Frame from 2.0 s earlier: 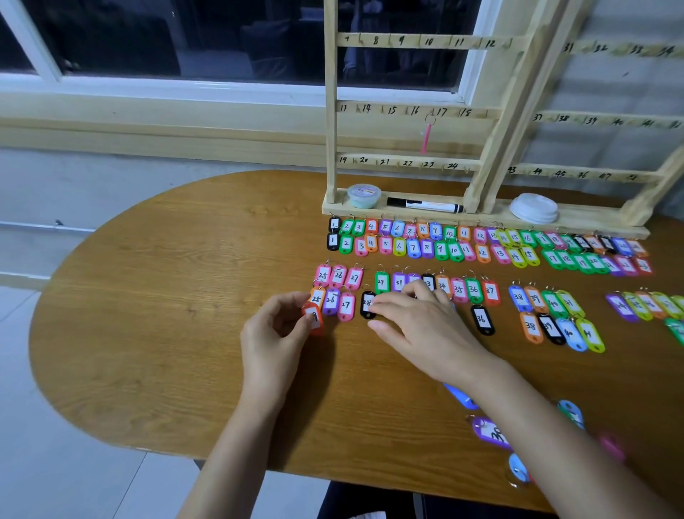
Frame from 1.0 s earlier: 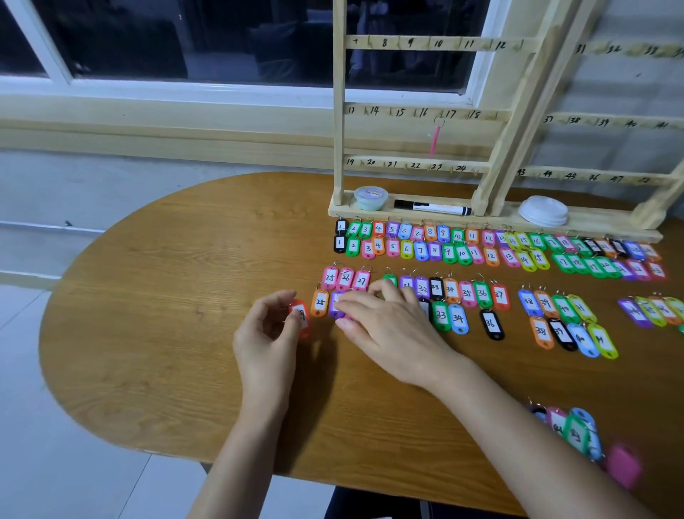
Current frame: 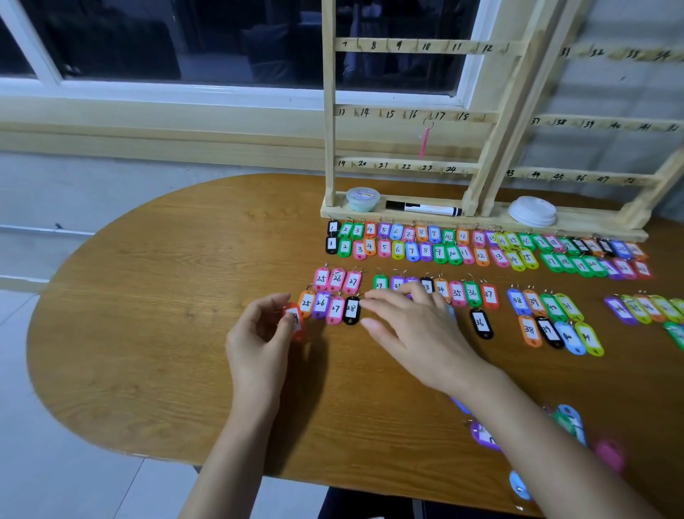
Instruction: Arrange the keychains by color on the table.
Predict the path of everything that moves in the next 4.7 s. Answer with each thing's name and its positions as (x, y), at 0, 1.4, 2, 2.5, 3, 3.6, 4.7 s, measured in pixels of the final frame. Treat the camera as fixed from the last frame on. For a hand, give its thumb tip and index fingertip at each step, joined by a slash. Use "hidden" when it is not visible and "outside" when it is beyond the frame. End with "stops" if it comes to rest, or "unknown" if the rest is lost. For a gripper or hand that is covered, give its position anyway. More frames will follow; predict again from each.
red key tag numbered 29: (293, 319) (387, 338) (434, 321) (437, 324) (452, 320) (506, 339) (389, 312)
black key tag numbered 28: (352, 310) (352, 310) (352, 310) (364, 303) (370, 283) stops
blue key tag numbered 45: (460, 403) (460, 403) (460, 403) (460, 403) (460, 403) (454, 391) (354, 329)
left hand: (290, 314)/(290, 297) (377, 332)/(380, 320) (335, 331)/(329, 310) (376, 334)/(363, 319) (377, 312)/(377, 299) (457, 398)/(476, 374) (350, 330)/(351, 328)
right hand: (362, 318)/(355, 298) (411, 335)/(402, 325) (443, 322)/(440, 317) (446, 325)/(443, 320) (462, 321)/(459, 314) (520, 342)/(522, 336) (392, 303)/(403, 295)

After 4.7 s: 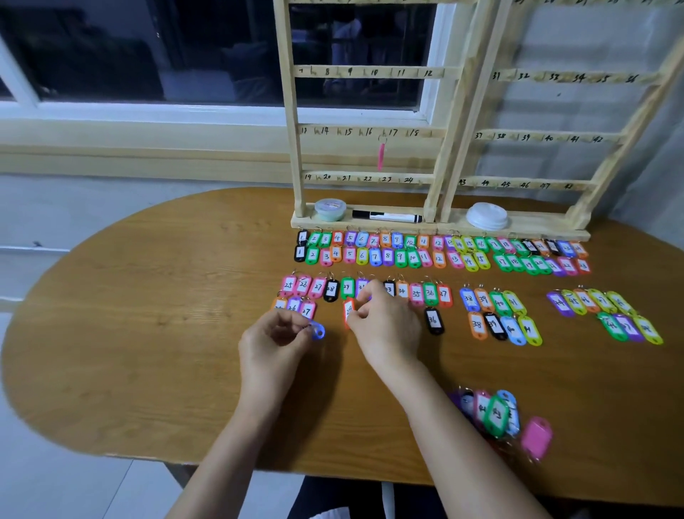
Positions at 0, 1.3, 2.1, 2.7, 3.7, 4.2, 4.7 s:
blue key tag numbered 45: (313, 330) (317, 328) (480, 332) (481, 333) (589, 338) (597, 327) (597, 327)
purple key tag numbered 30: (438, 423) (438, 423) (438, 423) (422, 384) (475, 322) (466, 333) (426, 348)
pink key tag numbered 42: (535, 438) (535, 438) (535, 438) (535, 438) (535, 438) (535, 438) (510, 416)
red key tag with blank back: (482, 454) (482, 454) (482, 454) (482, 454) (482, 454) (482, 454) (469, 436)
light blue key tag: (456, 457) (456, 457) (456, 457) (456, 457) (456, 457) (456, 457) (444, 424)
pink key tag: (466, 439) (466, 439) (466, 439) (466, 439) (466, 439) (466, 439) (464, 417)
left hand: (310, 331)/(309, 329) (317, 329)/(316, 309) (433, 383)/(436, 372) (425, 391)/(439, 378) (475, 322)/(484, 316) (465, 327)/(470, 314) (423, 334)/(435, 326)
right hand: (350, 305)/(360, 297) (374, 332)/(371, 313) (486, 339)/(487, 324) (488, 343)/(492, 330) (594, 346)/(598, 339) (582, 348)/(580, 335) (454, 445)/(456, 362)

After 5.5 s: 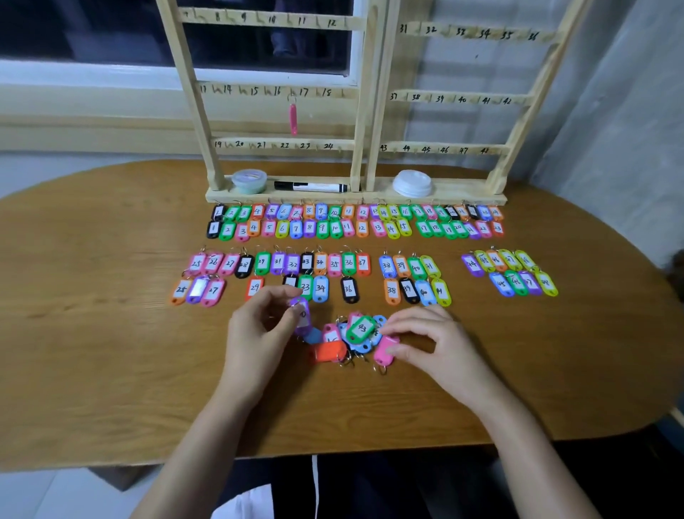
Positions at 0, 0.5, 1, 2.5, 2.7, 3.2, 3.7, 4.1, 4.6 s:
purple key tag numbered 30: (301, 314) (302, 311) (301, 311) (236, 270) (218, 277) (246, 270) (260, 258) (281, 265) (276, 255)
pink key tag numbered 42: (386, 350) (386, 354) (379, 348) (384, 283) (363, 257) (366, 270) stops
left hand: (297, 304)/(302, 294) (296, 305)/(298, 289) (290, 303)/(293, 287) (234, 275)/(230, 255) (218, 276)/(216, 264) (244, 266)/(248, 263) (258, 252)/(261, 253) (279, 258)/(281, 255) (271, 242)/(271, 238)
right hand: (383, 350)/(378, 333) (375, 364)/(367, 339) (377, 355)/(374, 341) (384, 285)/(385, 285) (360, 263)/(363, 262) (363, 272)/(366, 271) stops

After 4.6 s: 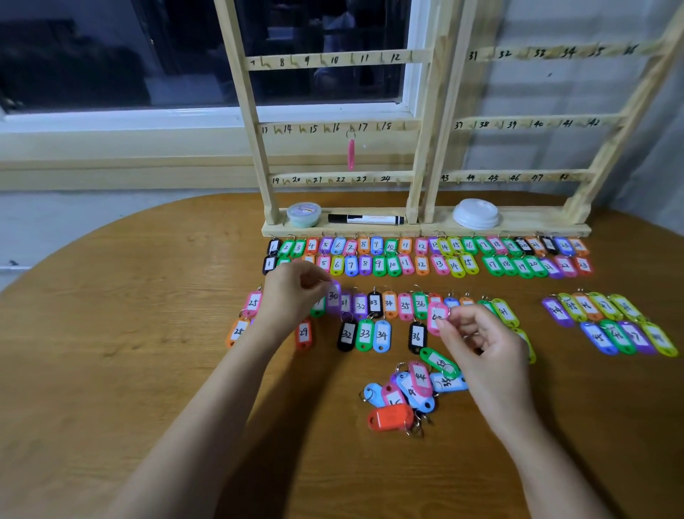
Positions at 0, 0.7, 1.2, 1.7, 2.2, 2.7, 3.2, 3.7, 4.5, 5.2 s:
pink key tag numbered 42: (438, 318) (435, 321) (443, 321) (441, 334) (451, 330) (443, 334) (444, 333) (445, 332) (511, 369) (510, 364)
left hand: (328, 282)/(328, 278) (312, 316)/(330, 304) (324, 329)/(340, 320) (346, 351)/(366, 335) (350, 352)/(375, 333) (344, 361)/(371, 335) (319, 329)/(333, 309) (323, 328)/(347, 306) (437, 374)/(447, 362) (437, 370)/(456, 352)
right hand: (437, 325)/(441, 324) (436, 328)/(441, 326) (443, 327)/(448, 326) (441, 334)/(445, 338) (448, 332)/(454, 340) (441, 335)/(448, 344) (442, 335)/(453, 348) (442, 334)/(452, 346) (511, 366)/(515, 362) (509, 377)/(515, 355)

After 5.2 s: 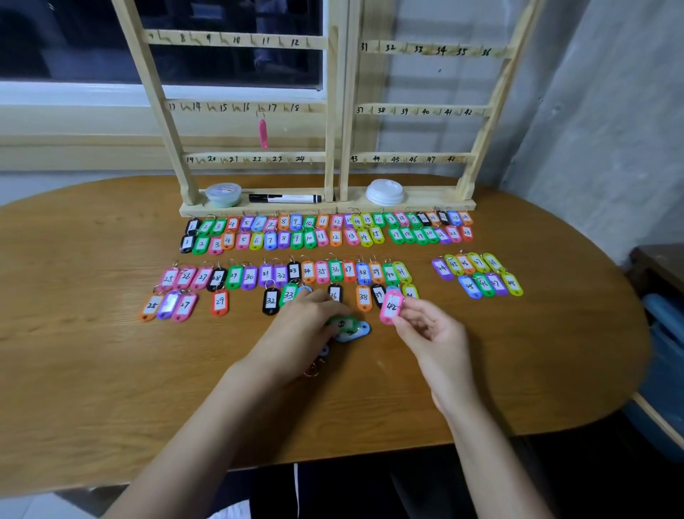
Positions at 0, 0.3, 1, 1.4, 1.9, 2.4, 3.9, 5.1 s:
pink key tag numbered 42: (391, 306) (392, 308) (432, 301) (429, 297) stops
green key tag numbered 43: (345, 323) (342, 311) (368, 296) (350, 285) (348, 296) (402, 303) (438, 291) (439, 292)
light blue key tag numbered 35: (354, 332) (354, 332) (354, 332) (354, 332) (354, 332) (354, 331) (343, 303) (370, 316)
left hand: (338, 321)/(355, 305) (338, 313)/(344, 311) (365, 297)/(368, 279) (347, 285)/(350, 266) (338, 295)/(339, 283) (357, 328)/(358, 314) (342, 299)/(344, 295) (359, 323)/(358, 320)
right hand: (394, 319)/(395, 299) (395, 315)/(394, 308) (440, 295)/(442, 281) (434, 308)/(431, 304) (390, 307)/(383, 297) (408, 314)/(407, 311) (444, 304)/(442, 297) (371, 316)/(372, 315)

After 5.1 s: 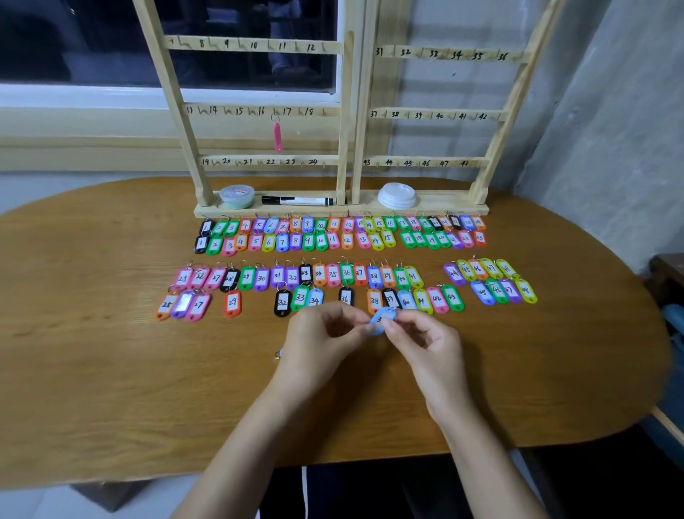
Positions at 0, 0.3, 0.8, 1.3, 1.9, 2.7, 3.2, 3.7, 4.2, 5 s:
light blue key tag numbered 35: (382, 320) (394, 313) (391, 315) (363, 299) (329, 299) stops
pink key tag numbered 44: hidden (324, 330) (328, 335) (290, 307) (265, 315) (298, 319) (355, 313) (349, 320) (370, 315) (482, 299)
light blue key tag numbered 42: hidden (319, 353) (319, 353) (319, 353) (319, 353) (319, 353) (319, 353) (313, 342) (312, 307) (391, 302)
left hand: (371, 327)/(369, 325) (311, 309)/(313, 302) (332, 338)/(345, 320) (287, 302)/(289, 295) (265, 311)/(268, 301) (289, 317)/(288, 307) (300, 344)/(304, 329) (314, 349)/(323, 329) (315, 309)/(317, 302) (400, 304)/(399, 300)
right hand: (383, 321)/(384, 319) (396, 314)/(394, 316) (393, 316)/(392, 316) (366, 296)/(368, 295) (329, 298)/(330, 283) (326, 321)/(318, 310) (358, 318)/(356, 316) (353, 322)/(353, 321) (369, 316)/(361, 308) (482, 289)/(484, 283)

